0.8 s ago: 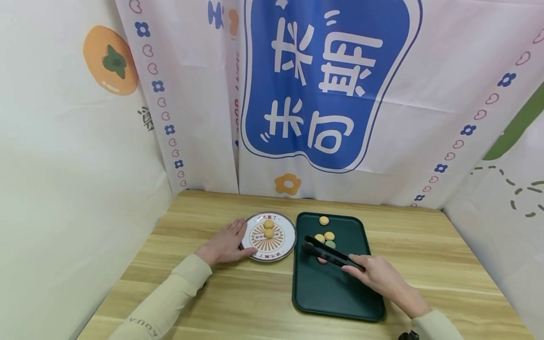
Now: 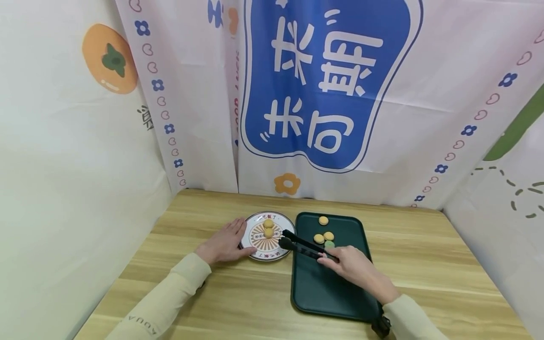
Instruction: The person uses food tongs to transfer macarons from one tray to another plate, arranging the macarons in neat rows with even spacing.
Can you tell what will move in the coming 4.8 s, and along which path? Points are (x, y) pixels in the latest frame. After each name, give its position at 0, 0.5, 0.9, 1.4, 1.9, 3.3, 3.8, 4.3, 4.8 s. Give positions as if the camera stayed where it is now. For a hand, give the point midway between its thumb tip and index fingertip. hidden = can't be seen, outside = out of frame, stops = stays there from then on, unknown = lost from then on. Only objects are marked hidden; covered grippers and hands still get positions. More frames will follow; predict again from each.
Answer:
black food tongs: (306, 247) (296, 245) (290, 246) (288, 245) (288, 245) (307, 242) (317, 243) (328, 243) (339, 246)
green macaron: (285, 240) (276, 239) (270, 241) stops
right hand: (315, 262) (308, 260) (299, 258) (295, 255) (294, 252) (312, 254) (324, 255) (333, 255) (344, 259)

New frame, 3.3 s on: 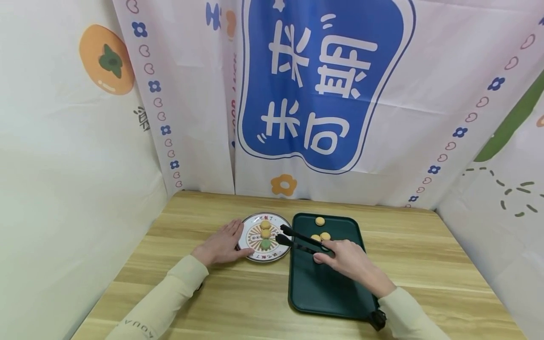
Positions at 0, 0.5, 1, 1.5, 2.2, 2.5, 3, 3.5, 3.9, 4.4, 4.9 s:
black food tongs: (304, 242) (314, 243) (325, 243) (335, 246) (344, 248) (345, 249) (346, 254) (346, 253) (346, 253) (343, 248) (334, 244)
green macaron: (326, 245) (326, 245) (326, 245) (326, 245) (326, 245) (326, 245) (326, 245) (325, 246) (325, 244) (322, 240) (314, 237)
right hand: (309, 254) (321, 255) (330, 255) (341, 259) (351, 261) (354, 264) (356, 267) (354, 268) (355, 267) (351, 263) (340, 254)

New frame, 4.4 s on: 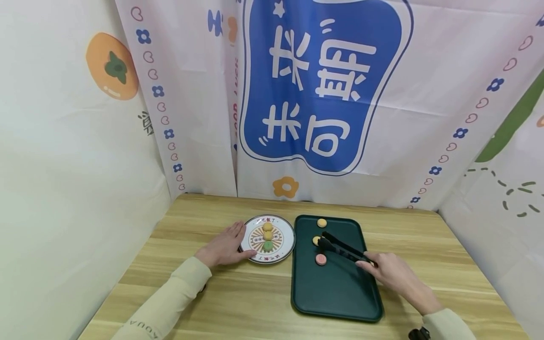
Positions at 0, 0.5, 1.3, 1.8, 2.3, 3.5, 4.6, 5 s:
black food tongs: (344, 249) (336, 245) (315, 243) (305, 248) (295, 249) (287, 255) (309, 242) (316, 238)
green macaron: (324, 241) (315, 238) (294, 237) (284, 242) (275, 244) (267, 252) stops
right hand: (353, 264) (342, 255) (322, 253) (312, 259) (308, 263) (297, 264) (315, 253) (323, 252)

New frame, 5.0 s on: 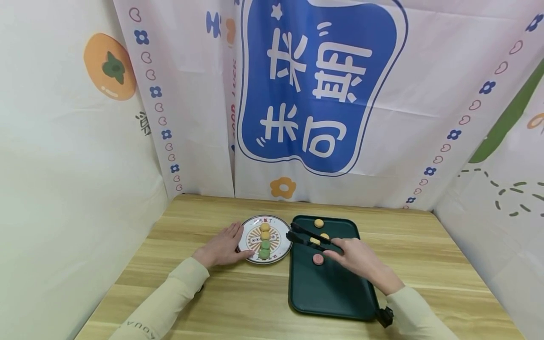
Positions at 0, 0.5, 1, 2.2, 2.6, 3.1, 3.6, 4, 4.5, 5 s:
black food tongs: (314, 238) (323, 233) (328, 230) (336, 226) (338, 227) (335, 228) (333, 227) (330, 227) (323, 226) (316, 225)
yellow macaron: (319, 223) (319, 223) (319, 223) (319, 223) (319, 222) (318, 220) (316, 220) (312, 219) (306, 219) (298, 217)
right hand: (320, 252) (326, 243) (332, 239) (338, 237) (339, 239) (337, 240) (335, 237) (332, 237) (326, 236) (320, 233)

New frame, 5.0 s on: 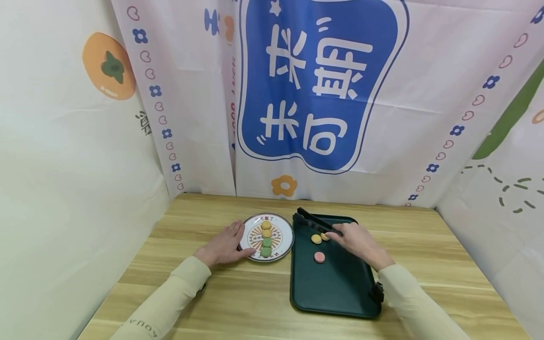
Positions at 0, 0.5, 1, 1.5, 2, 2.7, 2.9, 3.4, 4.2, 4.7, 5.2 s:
black food tongs: (317, 223) (309, 223) (303, 224) (295, 226) (293, 226) (289, 227) (289, 225) (294, 221) (305, 223) (313, 226) (324, 230)
yellow macaron: (299, 215) (292, 217) (285, 217) (277, 222) (275, 222) stops
right hand: (321, 231) (315, 233) (310, 238) (302, 239) (297, 235) (293, 236) (293, 233) (298, 230) (311, 240) (318, 238) (330, 243)

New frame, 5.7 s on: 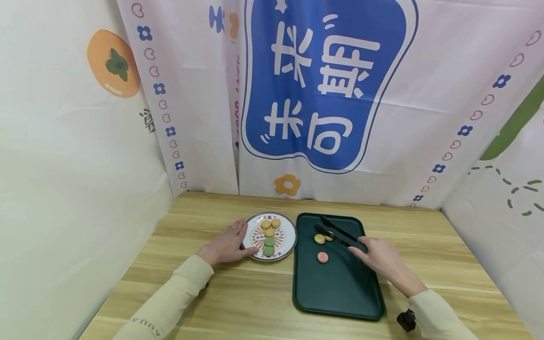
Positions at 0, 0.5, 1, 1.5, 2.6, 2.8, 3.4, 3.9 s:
black food tongs: (339, 233) (346, 238) (349, 242) (349, 242) (335, 233) (332, 232) (320, 231) (311, 232)
yellow macaron: (329, 237) (329, 237) (329, 233) (329, 233) (316, 225) (313, 224) (300, 223) (291, 224)
right hand: (346, 248) (353, 253) (356, 258) (356, 258) (341, 248) (339, 248) (326, 247) (316, 243)

